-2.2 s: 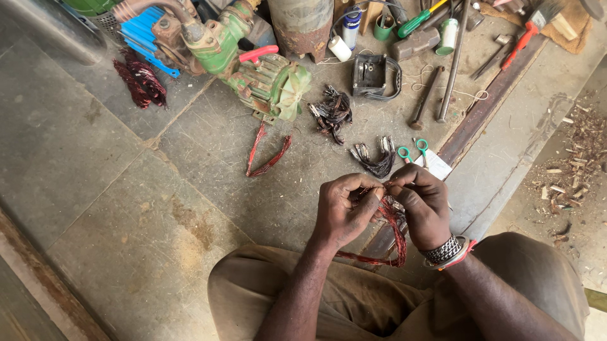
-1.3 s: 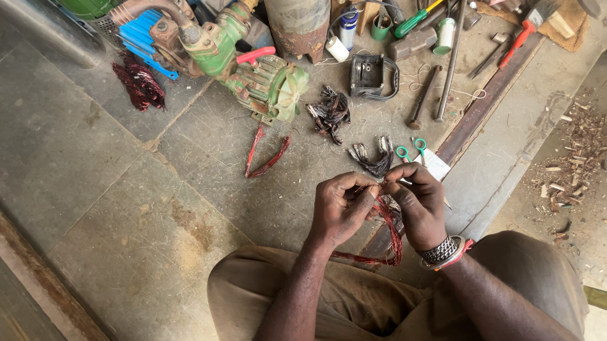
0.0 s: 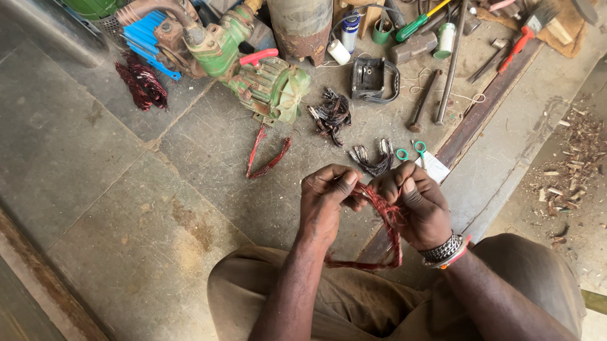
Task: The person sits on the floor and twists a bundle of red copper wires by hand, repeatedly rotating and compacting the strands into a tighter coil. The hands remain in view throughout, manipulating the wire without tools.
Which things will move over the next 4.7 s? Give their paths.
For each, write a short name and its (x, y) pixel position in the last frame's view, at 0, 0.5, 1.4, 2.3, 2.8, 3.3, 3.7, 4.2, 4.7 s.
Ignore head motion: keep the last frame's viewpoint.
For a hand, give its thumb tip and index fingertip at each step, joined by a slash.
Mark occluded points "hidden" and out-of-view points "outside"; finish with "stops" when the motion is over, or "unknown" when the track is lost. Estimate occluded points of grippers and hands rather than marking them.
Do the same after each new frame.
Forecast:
bundle of red copper wires: (389, 218) (370, 221) (369, 218) (375, 217) (378, 217) (375, 219) (374, 220) (382, 217) (376, 218)
left hand: (352, 174)/(358, 177) (366, 182)/(361, 173) (378, 191)/(379, 185) (373, 185)/(376, 185) (370, 183)/(374, 179) (377, 190)/(376, 185) (375, 188)/(374, 183) (372, 183)/(378, 179) (371, 182)/(372, 167)
right hand: (410, 181)/(401, 186) (377, 209)/(377, 196) (393, 183)/(387, 179) (393, 185)/(389, 174) (389, 186)/(387, 181) (385, 191)/(384, 180) (385, 195)/(384, 175) (393, 188)/(400, 182) (385, 193)/(382, 183)

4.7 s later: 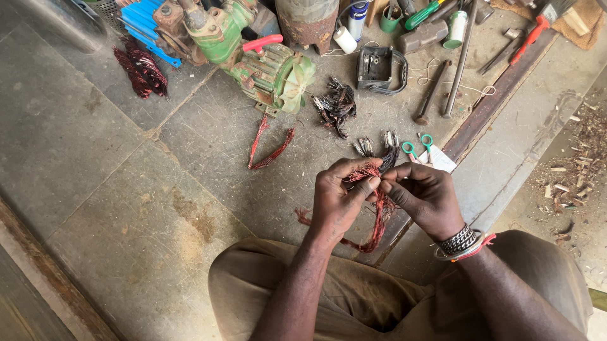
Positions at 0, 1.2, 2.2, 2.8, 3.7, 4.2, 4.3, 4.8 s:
bundle of red copper wires: (379, 214) (372, 213) (361, 210) (371, 213) stops
left hand: (375, 178)/(376, 162) (369, 174)/(370, 173) (356, 169)/(357, 167) (373, 178)/(372, 174) (367, 170)/(368, 173) (370, 178)/(372, 178) (371, 177)/(372, 180) (377, 182)/(376, 177)
right hand: (389, 189)/(386, 178) (388, 189)/(391, 176) (376, 199)/(379, 199) (385, 182)/(385, 171) (388, 182)/(384, 182) (392, 183)/(387, 174) stops

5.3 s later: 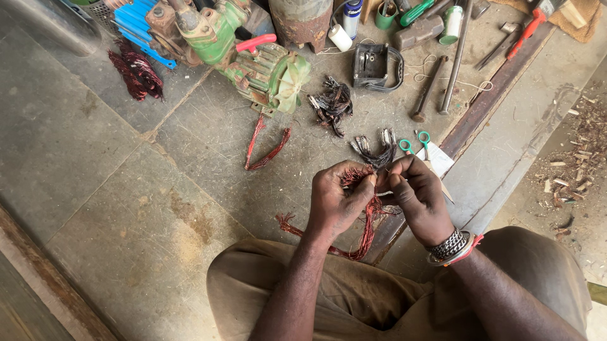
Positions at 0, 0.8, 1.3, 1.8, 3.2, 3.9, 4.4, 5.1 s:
right hand: (394, 178)/(390, 177) (385, 181)/(380, 182) (391, 193)/(389, 183) (397, 182)/(393, 188) (391, 187)/(385, 182) (387, 193)/(383, 191) (408, 192)/(401, 193) (388, 194)/(382, 180)

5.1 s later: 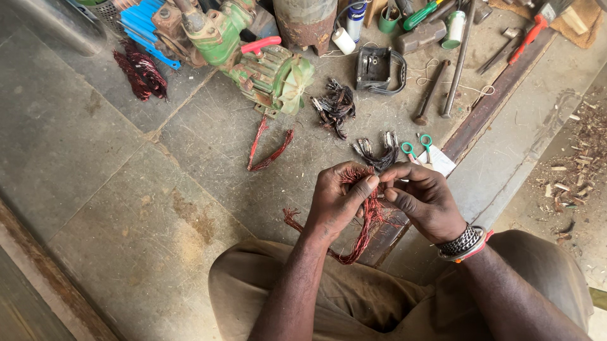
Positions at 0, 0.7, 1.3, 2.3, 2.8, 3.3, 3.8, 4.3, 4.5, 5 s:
left hand: (376, 177)/(376, 183) (374, 177)/(373, 180) (377, 181)/(375, 180) (374, 179)/(372, 182) (368, 173)/(365, 180) (369, 184)/(370, 177) (375, 189)/(376, 184) (372, 184)/(373, 181) (371, 180)/(372, 180) (380, 186)/(380, 180)
right hand: (390, 195)/(384, 181) (398, 206)/(392, 199) (388, 200)/(389, 186) (397, 188)/(389, 187) (381, 195)/(381, 195) (387, 196)/(385, 189) (388, 193)/(386, 184) (383, 197)/(378, 193) (384, 194)/(381, 192) (391, 195)/(387, 189)

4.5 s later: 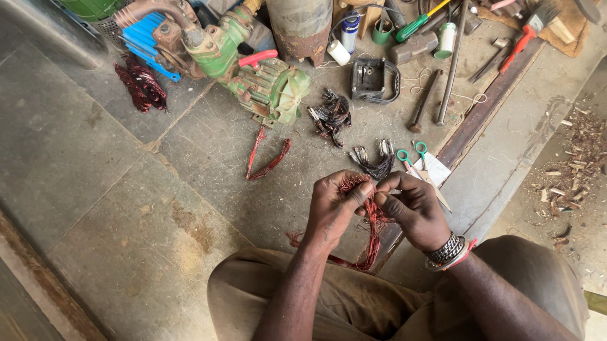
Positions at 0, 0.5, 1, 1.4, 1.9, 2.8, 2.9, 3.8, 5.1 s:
right hand: (381, 198)/(379, 196) (388, 199)/(384, 194) (378, 207)/(377, 174) (379, 206)/(382, 176) (378, 204)/(385, 183) (396, 189)/(391, 191) (398, 189)/(393, 192) (383, 197)/(387, 182) (388, 202)/(381, 199)

